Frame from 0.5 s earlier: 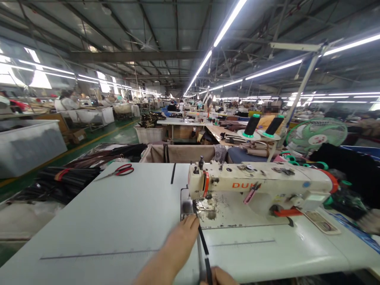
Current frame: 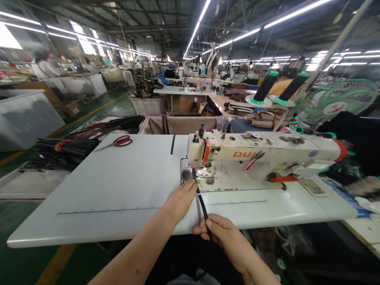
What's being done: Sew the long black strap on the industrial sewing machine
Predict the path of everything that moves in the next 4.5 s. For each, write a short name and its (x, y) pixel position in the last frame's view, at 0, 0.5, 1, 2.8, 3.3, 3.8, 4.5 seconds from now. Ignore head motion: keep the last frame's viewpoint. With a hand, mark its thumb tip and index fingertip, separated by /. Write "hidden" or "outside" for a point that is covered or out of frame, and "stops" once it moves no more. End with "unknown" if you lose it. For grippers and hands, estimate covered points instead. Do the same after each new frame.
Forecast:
right hand: (204, 220)/(201, 229) (205, 233)/(201, 258) (207, 250)/(204, 275) (208, 244)/(205, 264) unknown

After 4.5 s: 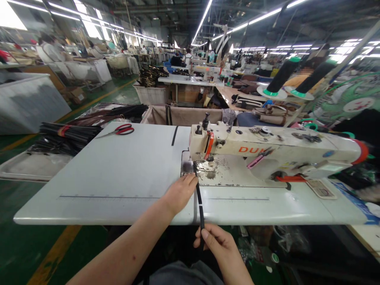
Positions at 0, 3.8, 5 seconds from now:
right hand: (201, 228)/(196, 237) (204, 236)/(198, 251) (202, 223)/(198, 237)

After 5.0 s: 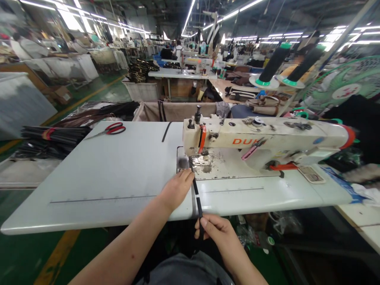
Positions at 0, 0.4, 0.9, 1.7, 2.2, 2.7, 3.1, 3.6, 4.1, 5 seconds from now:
long black strap: (197, 196) (197, 197) (197, 193) (197, 195) (197, 194) (198, 192) (197, 188) (197, 192) stops
right hand: (200, 217)/(196, 230) (200, 219)/(195, 233) (200, 222)/(196, 238) (200, 226)/(197, 237) (198, 228)/(197, 238) (197, 216)/(196, 220) (198, 200)/(194, 204) (199, 207)/(196, 219) (197, 211)/(195, 225) (195, 212)/(194, 226)

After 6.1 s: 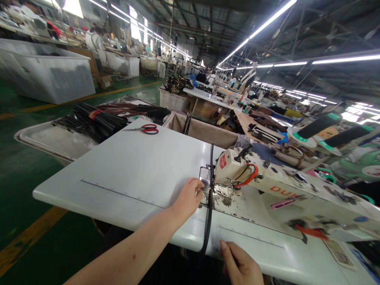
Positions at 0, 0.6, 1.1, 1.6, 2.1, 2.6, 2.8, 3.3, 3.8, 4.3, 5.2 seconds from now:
pink thread snips: (285, 203) (285, 203) (275, 211) (249, 216) (225, 202) (217, 193) stops
left hand: (196, 192)/(203, 187) (200, 186)/(204, 191) (202, 188)/(205, 192) (224, 179)/(230, 175) (241, 173)/(243, 173) (239, 173)/(243, 175) (240, 173)/(243, 175) (240, 173)/(243, 177) (238, 172)/(242, 175) (239, 174)/(241, 177) (242, 174)/(240, 177)
right hand: (219, 243)/(222, 263) (275, 211)/(280, 211) (274, 210)/(269, 210) (255, 219)/(247, 216) (228, 204)/(227, 205) (220, 194)/(221, 198) (220, 192)/(221, 197) (220, 192)/(221, 195) (218, 191)/(220, 193) (223, 196)/(223, 199) (220, 192)/(221, 196)

